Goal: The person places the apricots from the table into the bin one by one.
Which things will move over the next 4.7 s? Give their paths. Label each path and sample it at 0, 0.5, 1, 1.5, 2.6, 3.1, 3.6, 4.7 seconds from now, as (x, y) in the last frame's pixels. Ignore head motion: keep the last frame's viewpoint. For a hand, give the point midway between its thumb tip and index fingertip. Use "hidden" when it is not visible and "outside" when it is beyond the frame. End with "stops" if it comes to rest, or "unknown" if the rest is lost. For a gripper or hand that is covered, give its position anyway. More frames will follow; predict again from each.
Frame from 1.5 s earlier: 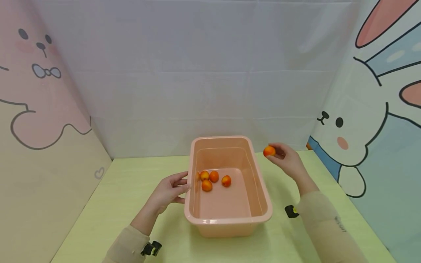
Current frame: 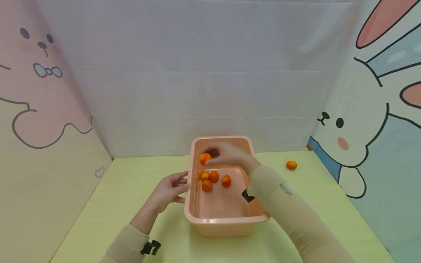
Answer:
round red-orange apricot: (205, 159) (203, 174) (205, 179) (204, 180) (215, 191) stops
right hand: (202, 160) (201, 176) (203, 181) (201, 182) (208, 155) (245, 138) (274, 165) (291, 164)

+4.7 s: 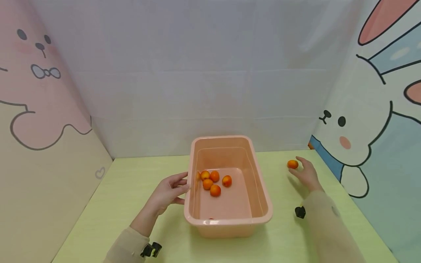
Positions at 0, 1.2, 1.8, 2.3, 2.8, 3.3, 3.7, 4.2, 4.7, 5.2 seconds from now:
oval yellow-orange apricot: (293, 164) (285, 173) (287, 167) (273, 150) (234, 143) (211, 156) (206, 171) (205, 178) (222, 200) (222, 200)
right hand: (292, 163) (281, 172) (284, 165) (269, 150) (231, 144) (209, 158) (205, 171) (203, 178) (208, 161) (239, 160)

